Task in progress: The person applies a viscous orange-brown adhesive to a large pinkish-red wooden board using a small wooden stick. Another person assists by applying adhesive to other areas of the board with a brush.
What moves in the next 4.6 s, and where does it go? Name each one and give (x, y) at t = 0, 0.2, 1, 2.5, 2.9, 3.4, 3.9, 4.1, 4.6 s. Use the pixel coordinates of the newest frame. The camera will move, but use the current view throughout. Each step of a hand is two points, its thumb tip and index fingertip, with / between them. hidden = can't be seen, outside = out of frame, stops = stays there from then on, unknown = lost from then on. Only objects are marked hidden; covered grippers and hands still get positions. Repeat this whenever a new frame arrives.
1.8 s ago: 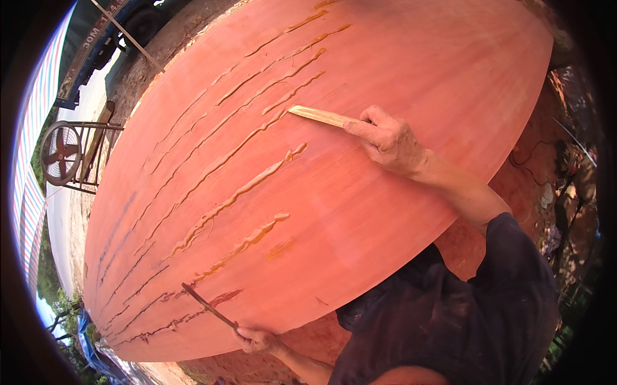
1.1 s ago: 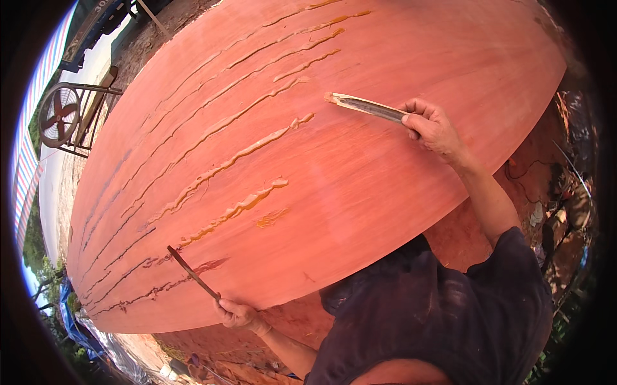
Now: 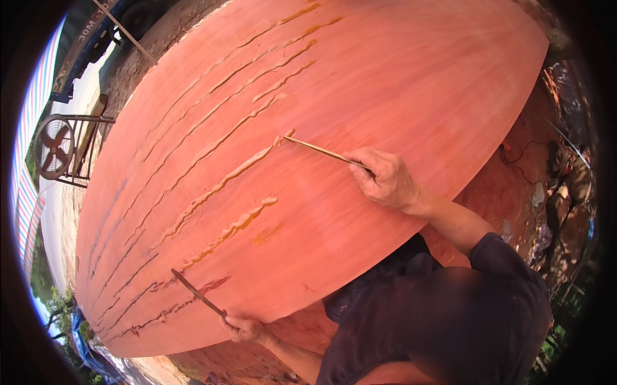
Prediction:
pale bamboo spreader stick: (327, 152) (336, 149) (343, 137) (400, 71) (380, 36) (351, 8) (350, 39) (352, 42) (343, 49)
dark-stained thin wooden stick: (200, 295) (200, 294) hidden (202, 316) (205, 314) stops
left hand: (224, 318)/(219, 312) (224, 318)/(220, 312) (230, 278)/(223, 273) (232, 327)/(229, 323) (236, 319)/(233, 319) (238, 321)/(236, 320) stops
right hand: (355, 165)/(352, 158) (360, 160)/(358, 152) (371, 151)/(358, 148) (428, 81)/(419, 80) (405, 42)/(396, 42) (376, 8)/(369, 10) (377, 36)/(369, 38) (379, 37)/(372, 39) (369, 45)/(363, 46)

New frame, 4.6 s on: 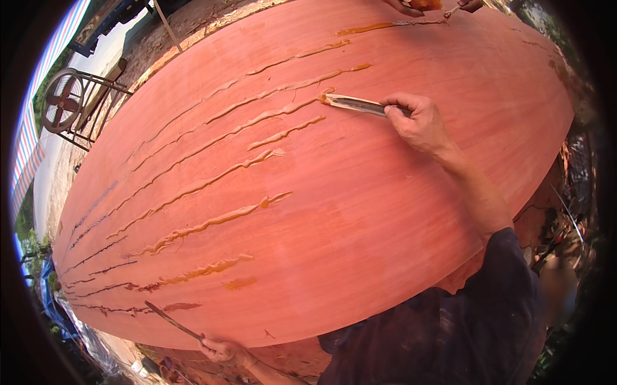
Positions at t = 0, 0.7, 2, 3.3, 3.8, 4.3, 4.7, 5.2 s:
pale bamboo spreader stick: (362, 105) (329, 117) (359, 96) (309, 221) (313, 233) (315, 234) (327, 232) (333, 236)
right hand: (391, 108)/(385, 106) (360, 116)/(353, 113) (386, 103)/(379, 102) (339, 220)/(329, 214) (361, 240)/(332, 240) (360, 241)/(332, 241) (369, 243)/(345, 242) (364, 242)/(353, 232)

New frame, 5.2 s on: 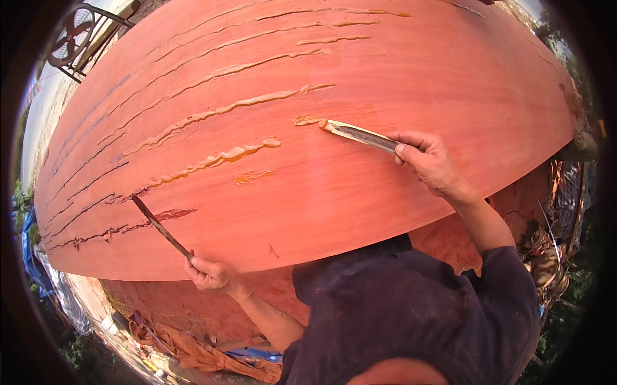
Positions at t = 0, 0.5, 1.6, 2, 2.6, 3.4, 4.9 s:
pale bamboo spreader stick: (366, 138) (340, 135) (370, 118) (351, 119) (315, 134) (345, 131) (367, 144)
right hand: (397, 146)/(385, 138) (371, 148)/(359, 138) (400, 129)/(389, 121) (382, 124)/(370, 119) (359, 149)/(340, 141) (382, 150)/(360, 137) (395, 159)/(383, 150)

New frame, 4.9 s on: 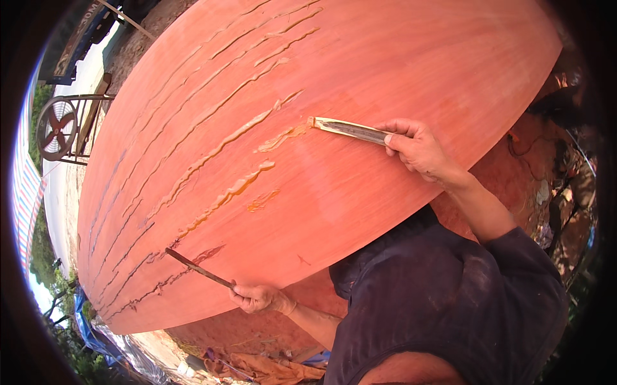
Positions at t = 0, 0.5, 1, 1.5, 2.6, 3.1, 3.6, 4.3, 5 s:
pale bamboo spreader stick: (357, 132) (358, 122) (305, 164) (343, 150) (341, 136) (373, 116) (355, 139) (376, 133) (372, 131)
dark-stained thin wooden stick: (200, 269) (200, 268) (201, 268) (200, 268) (200, 267) (200, 267) (251, 222) (326, 150) (330, 153)
left hand: (233, 289)/(230, 282) (234, 289)/(232, 281) (233, 289)/(230, 281) (233, 290)/(229, 282) (233, 289)/(229, 282) (233, 288)/(230, 282) (269, 268)/(258, 259) (312, 211)/(309, 187) (311, 214)/(310, 193)
right hand: (388, 137)/(374, 132) (388, 139)/(377, 126) (350, 185)/(328, 169) (369, 161)/(358, 147) (376, 156)/(365, 142) (412, 134)/(398, 122) (387, 151)/(370, 145) (406, 145)/(389, 138) (406, 143)/(390, 136)

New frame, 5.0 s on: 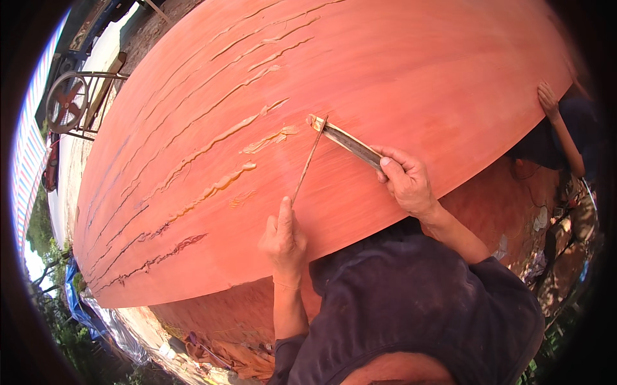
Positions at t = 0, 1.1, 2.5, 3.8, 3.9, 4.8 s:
pale bamboo spreader stick: (352, 143) (322, 147) (343, 155) (338, 166) (338, 168) (332, 131)
dark-stained thin wooden stick: (309, 161) (279, 170) (287, 175) (284, 168) (284, 171) (249, 208)
left hand: (286, 216)/(285, 196) (269, 219)/(282, 210) (274, 220)/(286, 218) (270, 218)/(260, 204) (271, 219)/(262, 206) (261, 248)/(255, 235)
right hand: (384, 159)/(370, 150) (355, 151)/(341, 150) (374, 159)/(358, 159) (369, 174)/(356, 177) (368, 178)/(351, 180) (372, 141)/(359, 132)

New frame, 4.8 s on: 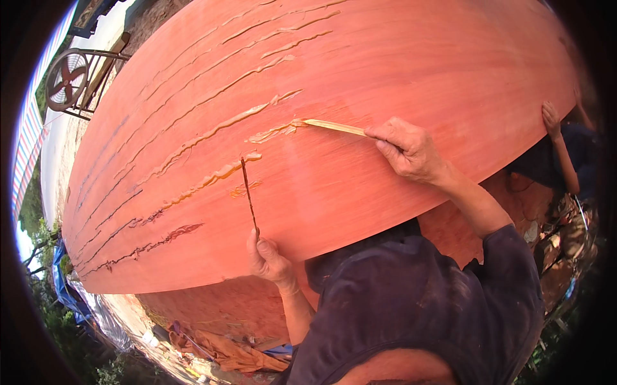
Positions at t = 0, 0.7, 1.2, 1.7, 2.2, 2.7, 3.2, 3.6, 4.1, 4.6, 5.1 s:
pale bamboo spreader stick: (343, 128) (376, 119) (339, 145) (337, 141) (359, 137) (393, 111) (388, 18) (379, 11) (369, 15) (350, 16) (320, 17)
dark-stained thin wooden stick: (250, 199) (258, 194) (255, 192) (245, 184) (250, 184) (251, 194) (262, 211) stops
left hand: (259, 242)/(254, 228) (259, 237)/(254, 224) (260, 238)/(254, 224) (255, 232)/(252, 219) (254, 232)/(259, 219) (268, 237)/(267, 226) (285, 245)/(282, 233) (287, 246)/(283, 236) stops
right hand: (383, 142)/(371, 131) (419, 137)/(399, 124) (382, 165)/(369, 152) (369, 167)/(362, 148) (388, 143)/(375, 142) (424, 125)/(414, 124) (412, 26)/(405, 26) (403, 15)/(397, 14) (393, 17)/(387, 17) (375, 17)/(369, 17) (344, 20)/(340, 23)

